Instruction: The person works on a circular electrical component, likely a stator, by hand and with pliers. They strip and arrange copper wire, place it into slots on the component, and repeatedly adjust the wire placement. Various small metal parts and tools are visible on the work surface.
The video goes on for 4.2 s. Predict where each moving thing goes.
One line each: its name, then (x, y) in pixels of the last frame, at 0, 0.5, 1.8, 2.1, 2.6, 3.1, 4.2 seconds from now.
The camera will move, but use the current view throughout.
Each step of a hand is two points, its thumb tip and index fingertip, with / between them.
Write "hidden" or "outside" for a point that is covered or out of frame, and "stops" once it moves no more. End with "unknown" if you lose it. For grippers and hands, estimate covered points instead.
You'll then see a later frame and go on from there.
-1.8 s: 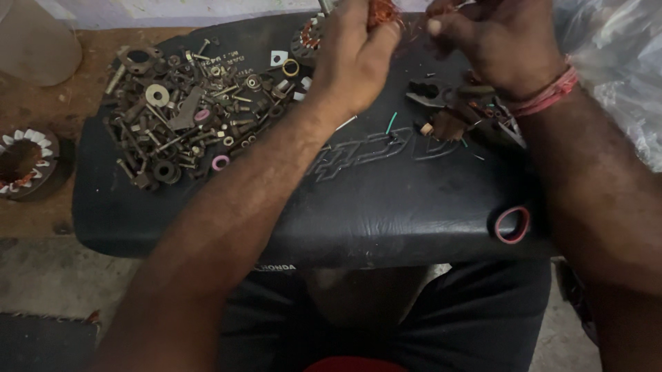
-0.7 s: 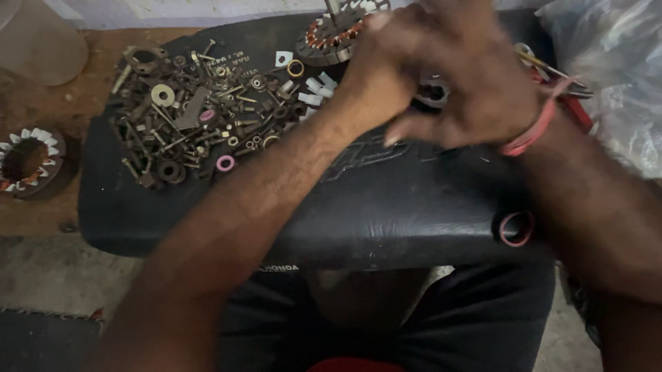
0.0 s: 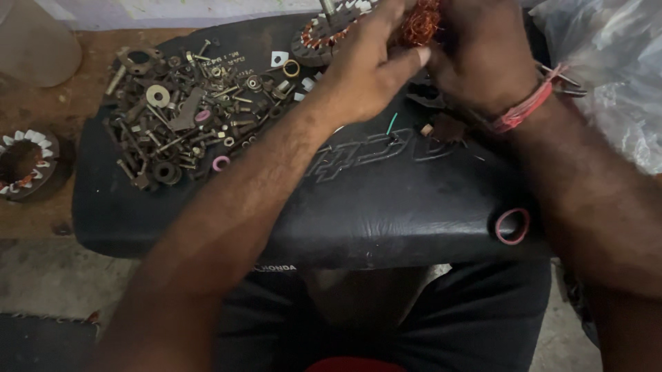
tangled bundle of copper wire: (421, 23) (402, 9) (363, 13) (405, 28) (428, 34) (424, 61) (427, 11)
left hand: (425, 49)/outside (411, 15)/(408, 5) outside/(391, 6) (412, 37)/(417, 17) (425, 27)/(425, 11) (423, 48)/(425, 35) (418, 34)/outside
right hand: (429, 46)/(429, 13) (427, 30)/(432, 18) (419, 36)/(408, 27) (420, 72)/(419, 66) (434, 29)/(425, 15) (451, 23)/(449, 20) (428, 30)/(425, 2)

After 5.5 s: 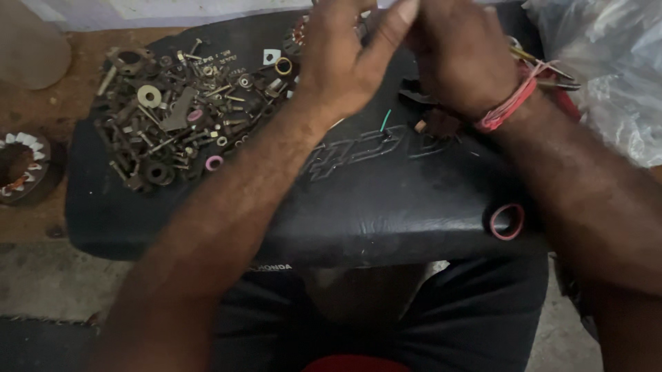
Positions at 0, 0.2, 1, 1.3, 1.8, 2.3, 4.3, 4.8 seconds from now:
tangled bundle of copper wire: hidden hidden (397, 16) (397, 32) (400, 30) (389, 26) hidden hidden
left hand: (401, 10)/(388, 13) (420, 23)/outside (417, 24)/outside (393, 11)/(390, 2) (423, 40)/(422, 4) (396, 28)/(407, 19) outside unknown
right hand: (416, 32)/(412, 18) (409, 49)/(407, 17) unknown

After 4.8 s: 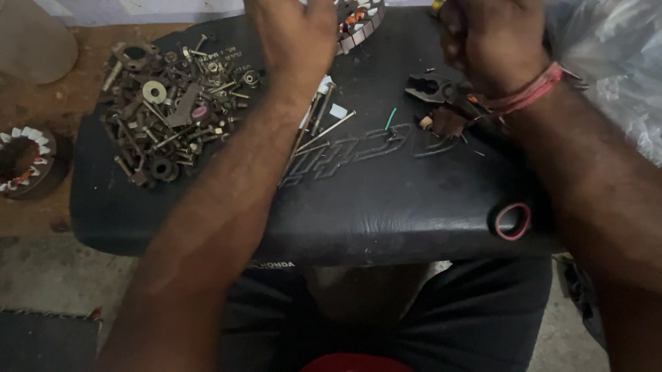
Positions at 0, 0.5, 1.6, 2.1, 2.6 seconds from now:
right hand: outside/(451, 8) outside/(465, 30) (460, 20)/(425, 5) (432, 15)/(421, 16) outside/(431, 25)

